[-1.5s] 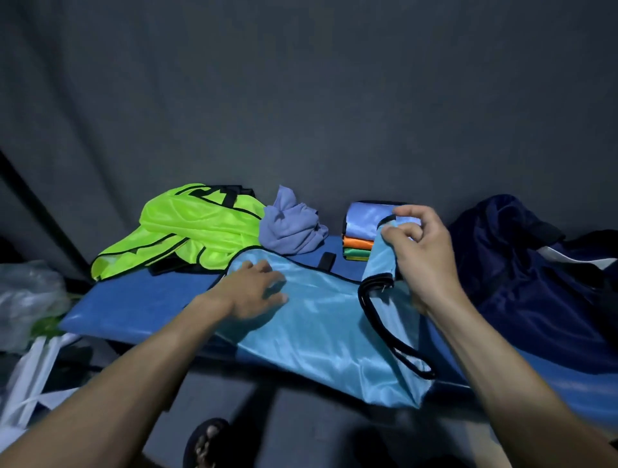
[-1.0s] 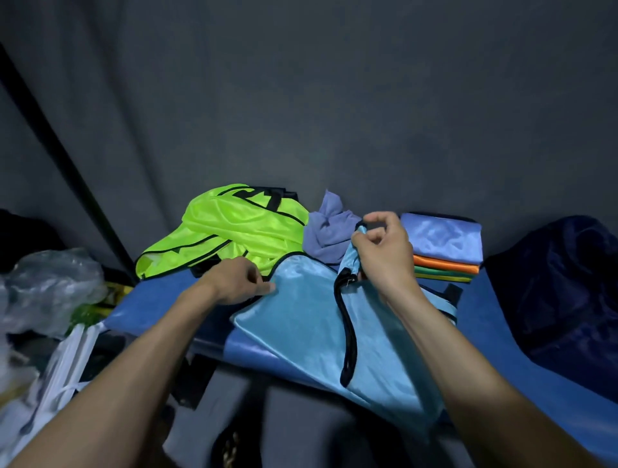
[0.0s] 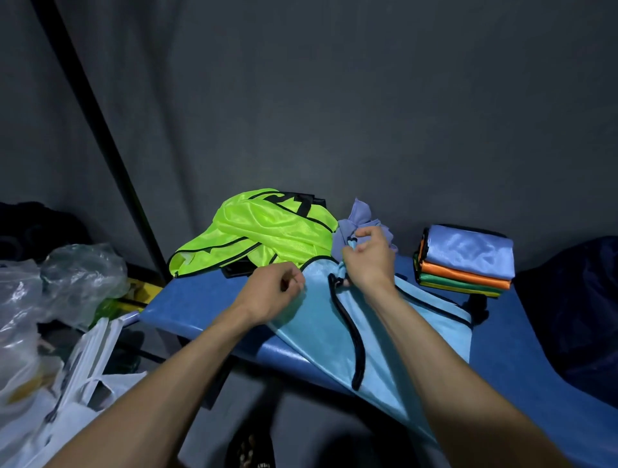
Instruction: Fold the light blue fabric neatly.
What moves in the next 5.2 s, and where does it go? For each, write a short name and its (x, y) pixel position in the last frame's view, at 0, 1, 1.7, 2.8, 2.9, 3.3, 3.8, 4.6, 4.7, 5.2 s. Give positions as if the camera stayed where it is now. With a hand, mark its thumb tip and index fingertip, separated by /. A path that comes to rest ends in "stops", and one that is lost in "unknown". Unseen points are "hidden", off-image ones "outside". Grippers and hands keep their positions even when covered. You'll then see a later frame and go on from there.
light blue fabric vest with black trim: (352, 328) (377, 335) (369, 336) (374, 346) (376, 346) (379, 345) (375, 339) (402, 343) (399, 341) (413, 350)
left hand: (301, 283)/(301, 287) (324, 252)/(311, 270) (442, 355)/(439, 334) (423, 307)/(422, 296) (435, 308)/(431, 305) (431, 294)/(421, 296) (300, 282)/(286, 285) (338, 288)/(320, 288) (334, 284)/(317, 288) (456, 352)/(447, 320)
right hand: (348, 249)/(355, 236) (448, 306)/(454, 320) (454, 318)/(437, 287) (452, 290)/(460, 298) (452, 289)/(464, 302) (451, 291)/(465, 290) (452, 342)/(487, 366) (477, 342)/(493, 318) (472, 345)/(490, 320) (467, 306)/(484, 329)

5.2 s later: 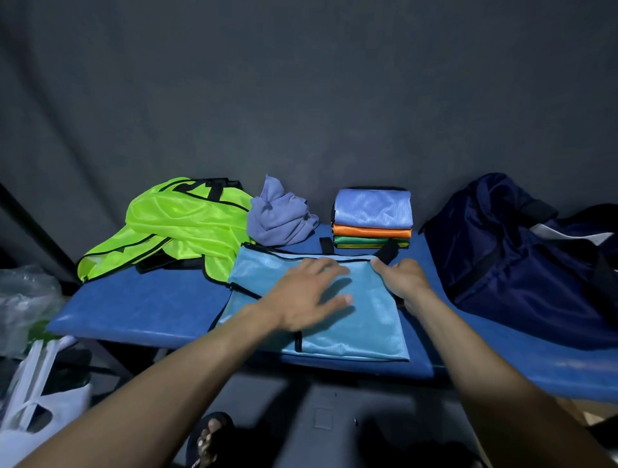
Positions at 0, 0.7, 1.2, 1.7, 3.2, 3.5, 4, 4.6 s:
light blue fabric vest with black trim: (323, 307) (335, 313) (339, 317) (339, 316) (323, 305) (322, 305) (337, 326) (338, 324)
left hand: (349, 300)/(348, 274) (346, 320)/(339, 274) (353, 272)/(350, 264) (355, 257)/(350, 266) (387, 326)/(382, 322) (395, 353)/(390, 346) (358, 289)/(360, 269) (350, 281)/(356, 263)
right hand: (373, 259)/(388, 277) (385, 267)/(399, 280) (390, 267)/(411, 282) (400, 269)/(399, 273) (406, 270)/(400, 269) (410, 275)/(400, 280) (393, 252)/(397, 262) (391, 249)/(399, 250)

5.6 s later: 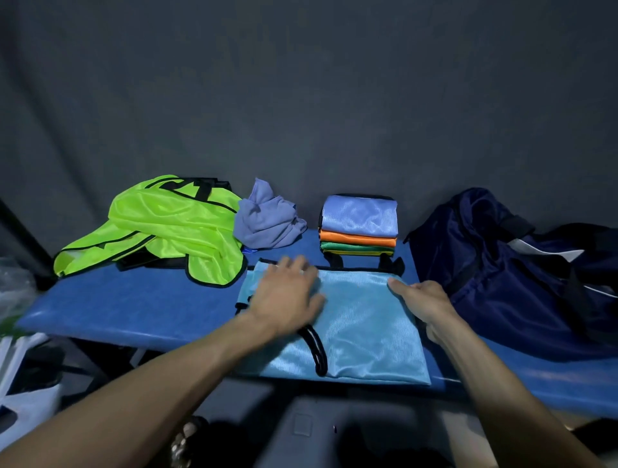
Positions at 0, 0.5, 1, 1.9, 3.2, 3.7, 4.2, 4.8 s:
light blue fabric vest with black trim: (336, 324) (329, 323) (330, 323) (330, 319) (277, 316) (278, 317) (278, 317) (284, 299)
left hand: (326, 291)/(313, 278) (262, 268)/(243, 276) (262, 271)/(245, 282) (364, 339)/(358, 291) (249, 265)/(245, 260) (249, 252)/(238, 268) (234, 250)/(232, 256) (266, 330)/(269, 314)
right hand: (388, 280)/(418, 292) (392, 281)/(419, 296) (389, 285)/(414, 298) (374, 286)/(375, 276) (313, 372)/(301, 353) (324, 374)/(305, 356) (319, 369)/(303, 355) (313, 297)/(303, 292)

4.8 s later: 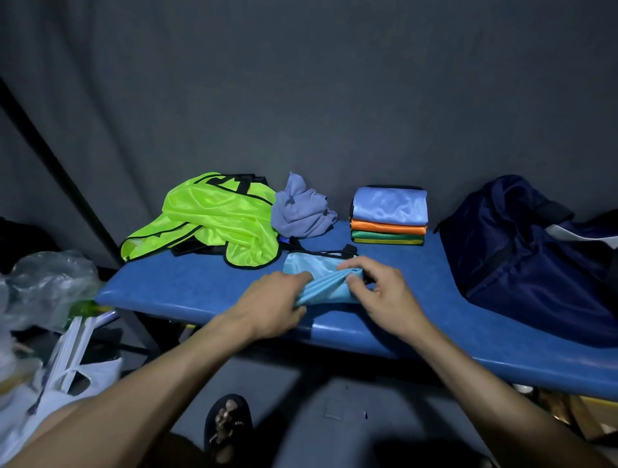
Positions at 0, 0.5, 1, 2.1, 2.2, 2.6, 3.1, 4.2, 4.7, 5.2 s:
light blue fabric vest with black trim: (321, 278) (331, 281) (318, 265) (327, 277) (327, 272) (329, 268) (324, 266) (322, 272) stops
left hand: (305, 305)/(307, 292) (305, 216)/(321, 220) (290, 239)/(296, 239) (340, 247)/(346, 247) (350, 270)/(356, 275) (346, 300)/(356, 298) (345, 305)/(345, 310) (296, 324)/(292, 310) (304, 306)/(302, 308) (301, 281)/(294, 281)
right hand: (348, 276)/(338, 271) (356, 250)/(346, 243) (351, 282)/(351, 268) (359, 337)/(368, 299) (365, 360)/(359, 314) (369, 309)/(366, 310) (349, 292)/(359, 285) (312, 320)/(313, 288) (313, 317)/(305, 286) (354, 318)/(340, 289)

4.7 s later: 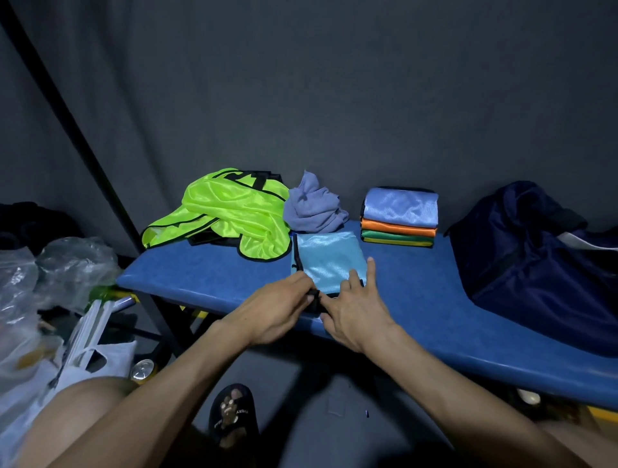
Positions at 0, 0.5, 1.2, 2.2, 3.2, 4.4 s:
left hand: (311, 297)/(309, 299) (310, 274)/(303, 274) (300, 300)/(310, 280) (308, 292)/(307, 286) (309, 253)/(302, 248) (312, 233)/(320, 236)
right hand: (320, 308)/(314, 279) (359, 312)/(347, 284) (366, 296)/(349, 279) (372, 296)/(360, 286) (360, 260)/(360, 259) (358, 255)/(364, 256)

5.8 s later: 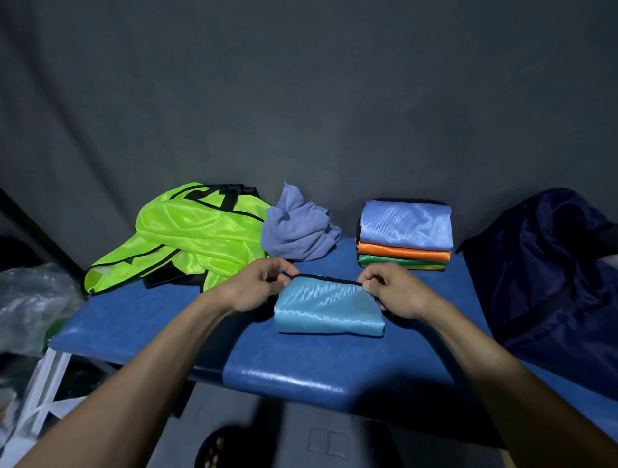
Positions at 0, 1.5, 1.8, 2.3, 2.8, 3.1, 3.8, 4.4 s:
left hand: (286, 280)/(294, 278) (287, 300)/(291, 309) (301, 267)/(295, 298) (300, 277)/(305, 273) (309, 267)/(292, 288) (297, 269)/(284, 292) (313, 274)/(292, 291) (311, 273)/(295, 290)
right hand: (367, 280)/(362, 291) (368, 281)/(364, 288) (369, 281)/(364, 288) (367, 278)/(364, 287) (369, 278)/(366, 287) (369, 278)/(367, 287) (353, 273)/(366, 291) (343, 271)/(365, 292)

